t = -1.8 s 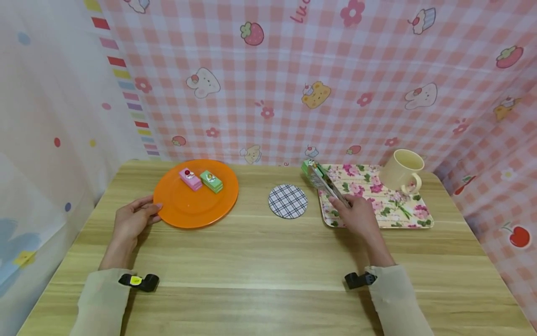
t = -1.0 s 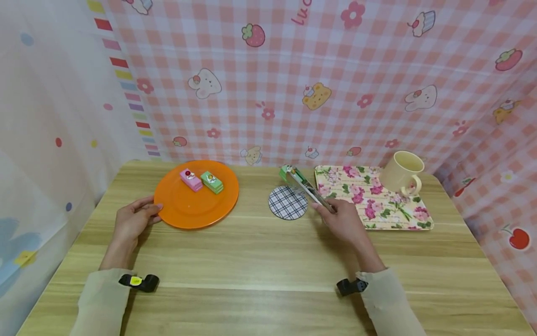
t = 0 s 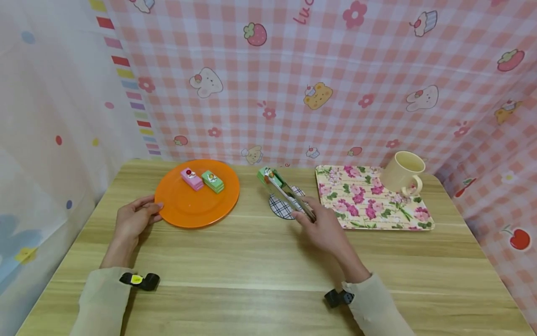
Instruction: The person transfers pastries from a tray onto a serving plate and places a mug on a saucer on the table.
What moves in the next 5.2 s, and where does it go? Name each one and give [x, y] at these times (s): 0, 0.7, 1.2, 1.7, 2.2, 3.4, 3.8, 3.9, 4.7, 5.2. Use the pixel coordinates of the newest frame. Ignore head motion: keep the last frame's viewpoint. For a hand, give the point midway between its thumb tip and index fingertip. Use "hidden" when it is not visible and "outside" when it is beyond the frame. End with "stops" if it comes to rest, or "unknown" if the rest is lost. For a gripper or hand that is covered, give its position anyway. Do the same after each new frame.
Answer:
green cake slice: [268, 175] [246, 189] [227, 193] [203, 195] [200, 197] [192, 194] [196, 198] stops
metal tongs: [291, 198] [270, 207] [251, 209] [230, 205] [225, 202] [215, 200] [221, 204] [222, 204] [240, 203] [257, 199]
right hand: [291, 203] [272, 211] [253, 213] [236, 211] [230, 208] [220, 207] [226, 211] [227, 210] [245, 208] [258, 204]

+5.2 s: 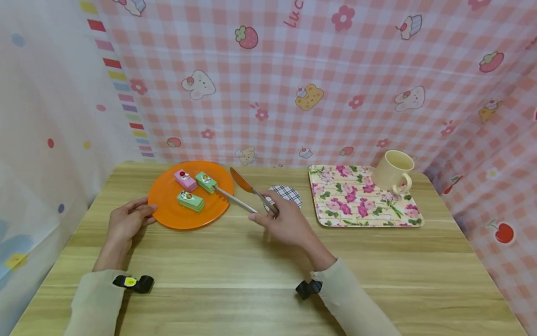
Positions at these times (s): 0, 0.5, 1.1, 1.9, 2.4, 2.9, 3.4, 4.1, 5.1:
metal tongs: [251, 199] [270, 194] [303, 190] [336, 191] [354, 196] [370, 201] [379, 212] [385, 217] [385, 223]
right hand: [252, 204] [270, 196] [298, 192] [331, 193] [351, 197] [364, 201] [376, 210] [380, 219] [383, 217]

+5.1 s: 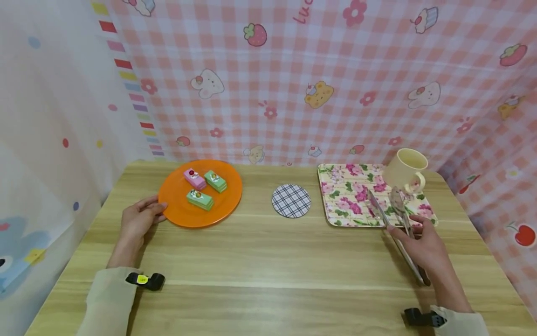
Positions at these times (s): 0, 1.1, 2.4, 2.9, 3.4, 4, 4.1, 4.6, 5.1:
cream mug: [405, 169] [405, 169] [405, 169] [406, 168] [407, 166] [420, 164] [422, 164] [418, 159] [399, 161]
left hand: [167, 199] [166, 179] [256, 198] [269, 198] [274, 197] [280, 196] stops
right hand: [395, 218] [421, 188] [406, 180] [407, 179] [408, 177] [421, 175] [423, 175] [422, 173] [405, 177]

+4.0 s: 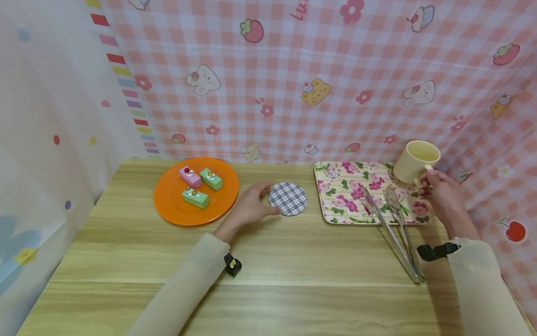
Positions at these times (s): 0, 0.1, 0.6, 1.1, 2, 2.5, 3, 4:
cream mug: [415, 162] [417, 162] [413, 157] [395, 159] [352, 173] [326, 178] [300, 181] [290, 185]
right hand: [416, 173] [418, 173] [417, 171] [401, 175] [362, 189] [338, 194] [314, 194] [299, 201]

